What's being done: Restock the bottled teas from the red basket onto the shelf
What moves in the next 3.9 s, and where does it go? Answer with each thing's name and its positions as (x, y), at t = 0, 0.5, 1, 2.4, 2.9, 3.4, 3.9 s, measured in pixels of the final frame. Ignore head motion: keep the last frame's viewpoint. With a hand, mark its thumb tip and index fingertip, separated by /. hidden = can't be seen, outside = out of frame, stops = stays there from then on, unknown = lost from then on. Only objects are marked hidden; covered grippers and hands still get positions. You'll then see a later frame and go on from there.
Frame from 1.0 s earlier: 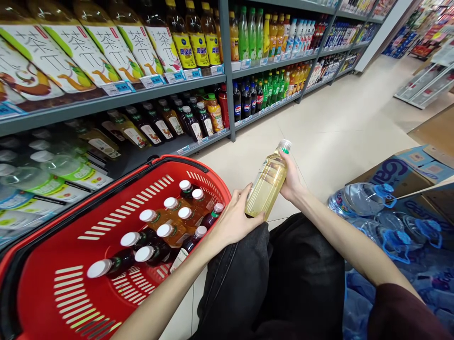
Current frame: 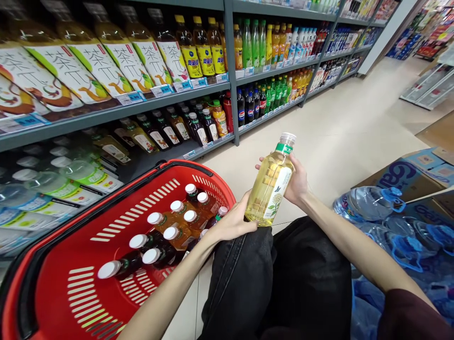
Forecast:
yellow tea bottle with white cap and green neck band: (271, 184) (275, 186) (277, 187) (285, 192) (287, 196) (262, 197) (100, 160)
left hand: (260, 225)/(263, 187) (265, 216)/(264, 185) (263, 212)/(268, 189) (278, 173)/(277, 153) (319, 169)/(322, 165) (256, 212)/(255, 179) (90, 148)/(41, 110)
right hand: (289, 151)/(272, 157) (291, 152)/(276, 156) (294, 152)/(278, 158) (306, 157)/(292, 157) (297, 169)/(285, 160) (255, 229)/(246, 175) (246, 237)/(234, 224)

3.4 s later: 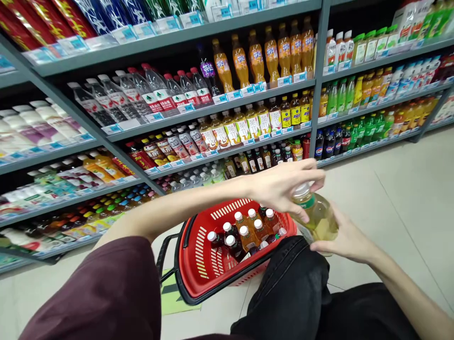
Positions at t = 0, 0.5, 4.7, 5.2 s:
yellow tea bottle with white cap and green neck band: (317, 215) (241, 171) (232, 171) (229, 171)
left hand: (308, 221)/(311, 197) (240, 166)/(233, 151) (236, 171)/(235, 166) (229, 186)/(230, 183)
right hand: (307, 242)/(308, 198) (299, 251)/(291, 238) unknown

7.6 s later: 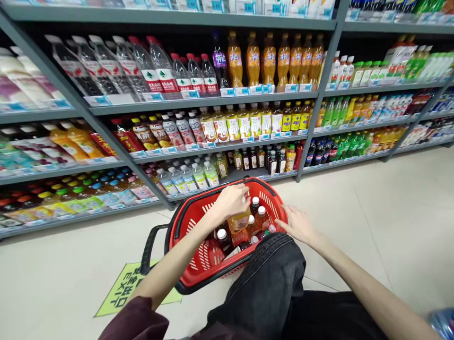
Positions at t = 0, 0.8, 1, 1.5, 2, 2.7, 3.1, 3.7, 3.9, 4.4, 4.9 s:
yellow tea bottle with white cap and green neck band: (239, 213) (286, 213) (285, 209) (292, 205) (291, 200) (293, 200) (293, 201) (293, 201) stops
left hand: (248, 198)/(245, 200) (279, 184)/(302, 178) (265, 207)/(297, 204) (279, 225)/(296, 208) (282, 216)/(296, 208) (283, 221)/(295, 209) (284, 219)/(295, 209) (284, 219)/(296, 209) (284, 219)/(296, 209) (285, 219)/(295, 208) (294, 229)/(293, 203)
right hand: (277, 221)/(281, 208) (277, 235)/(278, 219) (272, 230)/(280, 211) (279, 221)/(288, 210) (283, 214)/(288, 208) (283, 215)/(289, 208) (291, 208)/(289, 207) (299, 208)/(290, 210) (300, 208)/(289, 210) (297, 208)/(294, 211) (296, 209)/(302, 214)

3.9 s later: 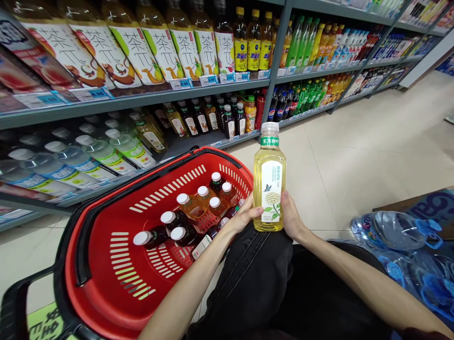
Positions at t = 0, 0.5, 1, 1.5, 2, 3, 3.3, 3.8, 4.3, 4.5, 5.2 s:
yellow tea bottle with white cap and green neck band: (270, 180) (271, 180) (272, 182) (261, 181) (267, 179) (278, 186) (282, 190) (286, 187) (295, 187) (299, 192) (308, 226)
left hand: (263, 209)/(272, 188) (264, 209)/(271, 187) (278, 220)/(268, 182) (254, 215)/(263, 183) (263, 221)/(267, 183) (264, 224)/(274, 189) (261, 212)/(274, 191) (259, 215)/(267, 202) (257, 211)/(265, 205) (257, 211)/(269, 195) (408, 251)/(342, 197)
right hand: (282, 191)/(264, 191) (279, 192)/(271, 192) (275, 192)/(281, 193) (274, 194)/(271, 183) (264, 212)/(268, 183) (272, 221)/(271, 191) (276, 220)/(273, 197) (283, 195)/(276, 186) (283, 203)/(280, 189) (283, 216)/(286, 194) (274, 237)/(292, 189)

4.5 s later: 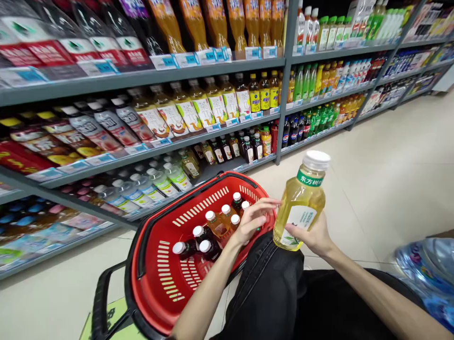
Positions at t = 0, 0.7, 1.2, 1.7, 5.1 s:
yellow tea bottle with white cap and green neck band: (300, 205) (297, 228) (294, 217) (223, 150) (194, 169)
left hand: (265, 220)/(276, 208) (337, 232)/(309, 202) (307, 238)/(306, 200) (220, 158)/(214, 136) (192, 173)/(194, 162)
right hand: (285, 225)/(290, 207) (278, 243)/(291, 202) (280, 237)/(293, 203) (280, 239)/(275, 230) (287, 236)/(281, 227)

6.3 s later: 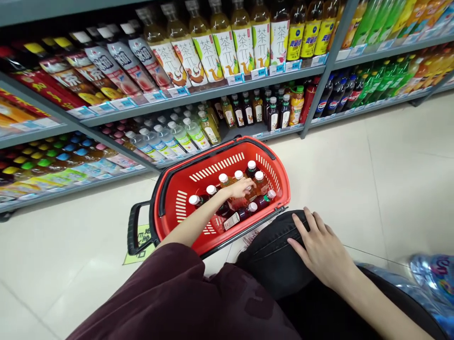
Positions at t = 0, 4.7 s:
left hand: (248, 193)/(255, 188) (204, 114)/(202, 110)

